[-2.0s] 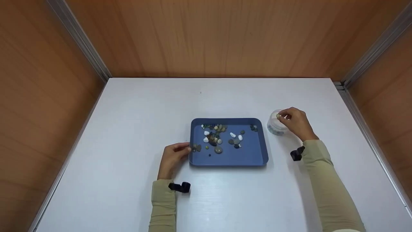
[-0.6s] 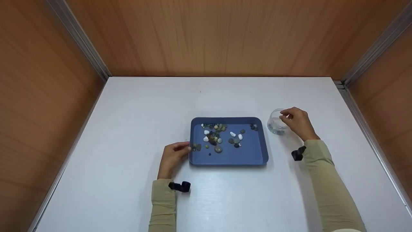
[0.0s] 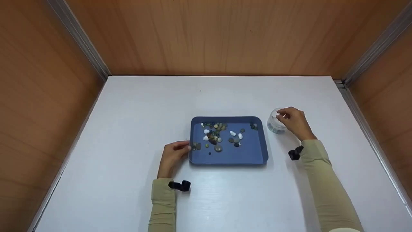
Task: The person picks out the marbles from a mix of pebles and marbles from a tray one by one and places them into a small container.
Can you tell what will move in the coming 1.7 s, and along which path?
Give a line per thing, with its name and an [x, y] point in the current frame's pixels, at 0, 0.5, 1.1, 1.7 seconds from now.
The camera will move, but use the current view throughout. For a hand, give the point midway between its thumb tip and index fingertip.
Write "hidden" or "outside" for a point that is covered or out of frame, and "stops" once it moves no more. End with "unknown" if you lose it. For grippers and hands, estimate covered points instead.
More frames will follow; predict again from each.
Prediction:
right hand: [275, 115] [268, 114] [252, 115] [235, 120]

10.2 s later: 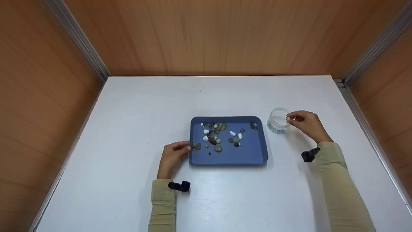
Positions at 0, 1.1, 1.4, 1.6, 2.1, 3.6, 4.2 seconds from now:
dark green glass marble: [288, 119] [274, 117] hidden hidden hidden hidden hidden
right hand: [285, 120] [288, 121] [287, 121] [285, 120] [279, 119] [245, 120] [233, 123]

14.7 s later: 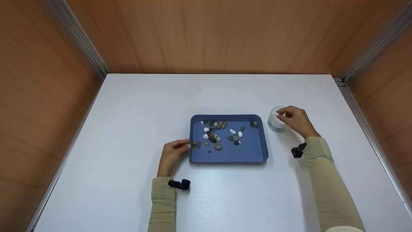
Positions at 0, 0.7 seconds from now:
right hand: [274, 115] [258, 113]

